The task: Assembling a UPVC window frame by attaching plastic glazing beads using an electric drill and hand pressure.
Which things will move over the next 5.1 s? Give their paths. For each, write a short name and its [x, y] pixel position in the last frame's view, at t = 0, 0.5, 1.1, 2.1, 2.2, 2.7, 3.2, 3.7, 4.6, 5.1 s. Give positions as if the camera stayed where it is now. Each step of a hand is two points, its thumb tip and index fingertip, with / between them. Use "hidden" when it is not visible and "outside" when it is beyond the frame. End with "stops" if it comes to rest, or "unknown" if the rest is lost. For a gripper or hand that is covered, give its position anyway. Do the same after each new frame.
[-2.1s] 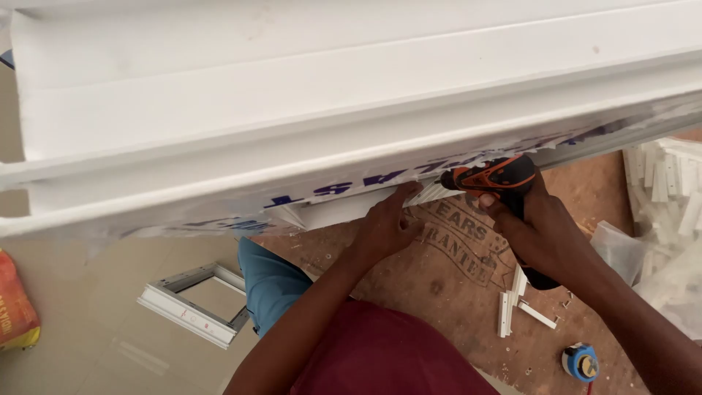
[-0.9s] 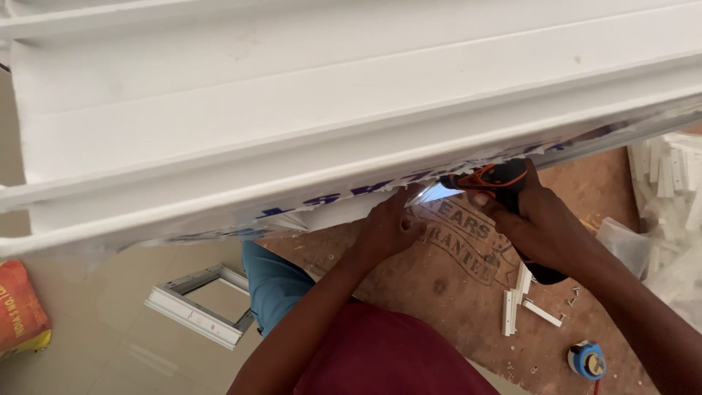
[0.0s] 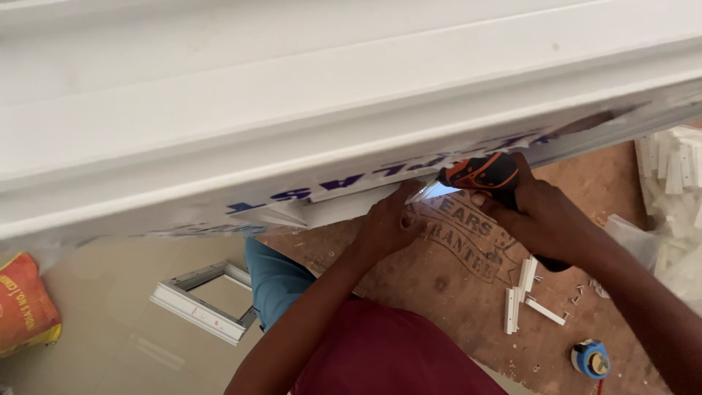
orange and black cordless drill: [496, 184] [555, 213] [464, 287] [460, 293] stops
left hand: [426, 226]/[421, 183] [419, 211]/[430, 187] [421, 206]/[430, 188] [428, 206]/[431, 191] [443, 203]/[439, 192] [398, 215]/[395, 203] [410, 216]/[413, 197] [414, 235]/[425, 213] [397, 215]/[405, 204] [394, 213]/[404, 195]
right hand: [477, 203]/[498, 175] [539, 247]/[556, 228] [461, 315]/[478, 289] [443, 202]/[458, 191] [441, 201]/[455, 191] [440, 204]/[448, 199] [438, 212]/[440, 206] [421, 235]/[423, 223] [419, 264]/[422, 256] [460, 262]/[462, 251]

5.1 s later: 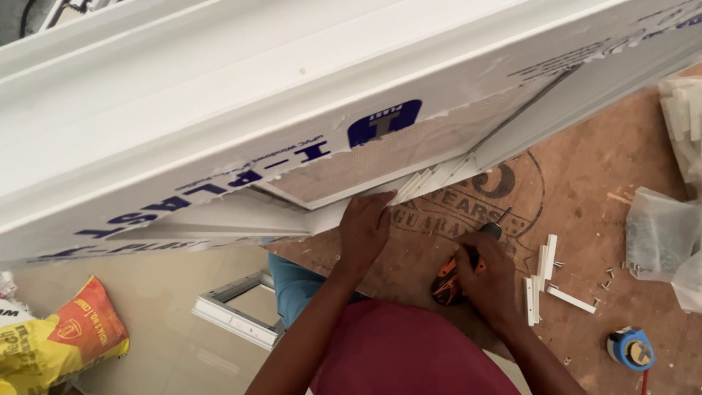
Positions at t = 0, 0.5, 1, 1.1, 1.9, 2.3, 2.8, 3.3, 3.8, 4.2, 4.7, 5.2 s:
short white plastic strip: [542, 268] [542, 268] [542, 268] [542, 268] [542, 268] [538, 251] [391, 216] [389, 196] [397, 194] [392, 196] hidden hidden
left hand: [387, 210]/[393, 191] [387, 213]/[402, 184] [388, 212]/[392, 195] [386, 211]/[392, 196] [395, 211]/[397, 199] [394, 217]/[395, 191] [372, 237]/[374, 225] [373, 216]/[376, 205] [378, 215]/[387, 201] [376, 213]/[386, 200] [377, 216]/[389, 201] [384, 214]/[382, 212]
right hand: [458, 250]/[459, 239] [421, 206]/[415, 178] [422, 204]/[417, 179] [422, 202]/[414, 176] [532, 253]/[553, 230] [541, 236]/[551, 219] [406, 195]/[408, 200] [460, 210]/[460, 206] [412, 202]/[412, 184] [404, 204]/[406, 184] [406, 206]/[419, 187] [406, 206]/[420, 196]

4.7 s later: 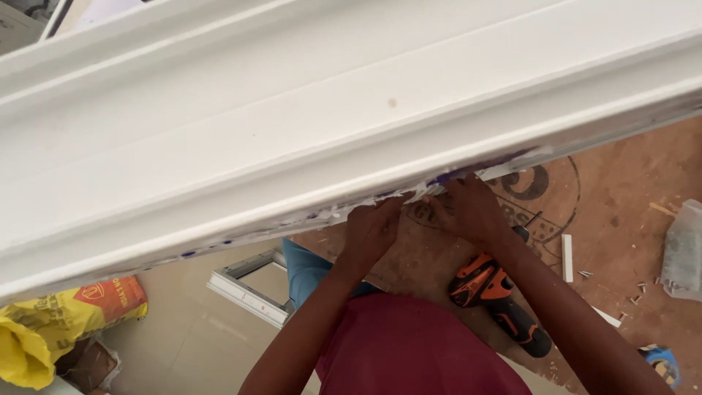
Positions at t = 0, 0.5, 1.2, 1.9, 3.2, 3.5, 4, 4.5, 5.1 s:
short white plastic strip: hidden hidden hidden [419, 183] hidden [431, 182] stops
left hand: [396, 209]/[411, 194] [403, 207]/[401, 205] [398, 208]/[399, 202] [404, 201]/[405, 197] [403, 206]/[407, 196] stops
right hand: [428, 201]/[442, 181] [427, 201]/[442, 191] [525, 159]/[584, 148] [516, 157]/[551, 137] [549, 188]/[580, 167] [660, 271]/[663, 263] [671, 300]/[683, 277] [666, 300]/[664, 285] [646, 282]/[650, 271]

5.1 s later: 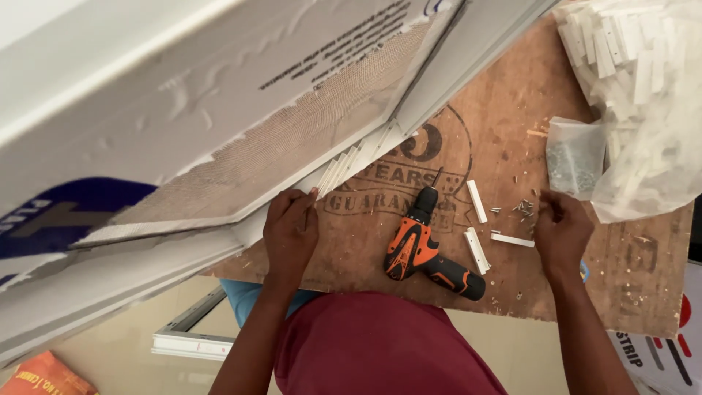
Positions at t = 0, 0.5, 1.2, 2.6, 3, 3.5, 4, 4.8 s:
orange and black cordless drill: [415, 249] [415, 249] [415, 249] [394, 246] [353, 190] [327, 187] [326, 186] [332, 185]
short white plastic strip: [326, 177] [323, 180] [319, 181] [308, 183] [304, 186] hidden hidden hidden
left hand: [313, 207]/[313, 195] [311, 207]/[311, 198] [306, 207]/[308, 198] [301, 207]/[293, 194] [299, 208]/[289, 194] [300, 208]/[291, 195] [302, 207]/[295, 196] [307, 208]/[305, 209]
right hand: [545, 204]/[546, 194] [498, 169]/[500, 166] [444, 163]/[435, 147] [397, 280]/[406, 232] [348, 223]/[366, 191] [313, 214]/[339, 181] [310, 213]/[331, 181] [310, 212]/[341, 181]

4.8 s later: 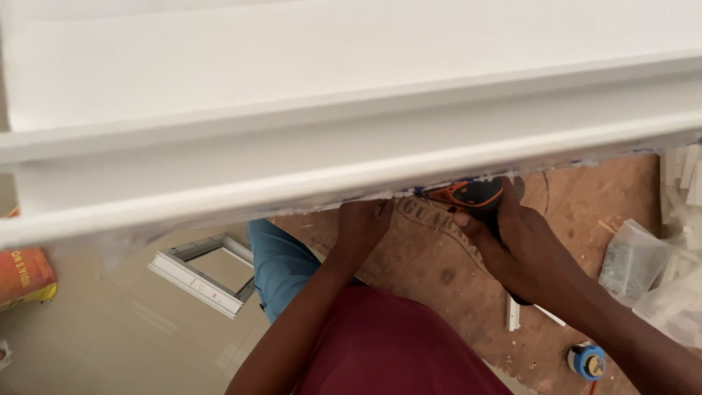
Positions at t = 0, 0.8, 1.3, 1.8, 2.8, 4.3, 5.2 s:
orange and black cordless drill: [474, 197] [475, 199] [470, 199] [463, 195] [499, 210] [468, 290] [468, 290]
short white plastic strip: hidden hidden hidden hidden [414, 183] [429, 186] [428, 184]
left hand: [392, 202]/[386, 202] [391, 202]/[388, 194] [393, 200]/[388, 198] [394, 197]/[395, 183] [398, 201]/[404, 178] [405, 204]/[419, 186] [404, 203]/[415, 187]
right hand: [453, 212]/[479, 198] [456, 219]/[486, 213] [452, 221]/[492, 175] [450, 219]/[487, 178] [493, 242]/[518, 207] [565, 282]/[563, 270] [512, 215]/[511, 211]

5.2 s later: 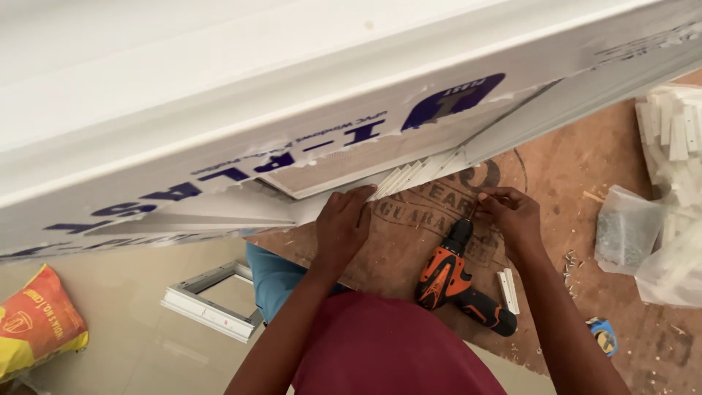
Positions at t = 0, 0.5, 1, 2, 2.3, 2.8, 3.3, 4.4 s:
orange and black cordless drill: [448, 278] [448, 278] [452, 279] [427, 181] [425, 179] [413, 180] [416, 178] [442, 183]
left hand: [367, 204]/[373, 187] [369, 204]/[372, 186] [382, 209]/[386, 178] [374, 206]/[375, 181] stops
right hand: [484, 196]/[484, 192] [481, 231]/[493, 209] [455, 310]/[465, 251] [426, 201]/[443, 175] [427, 199]/[443, 175] [407, 197]/[434, 176] [407, 193]/[437, 169] [434, 209]/[466, 183]

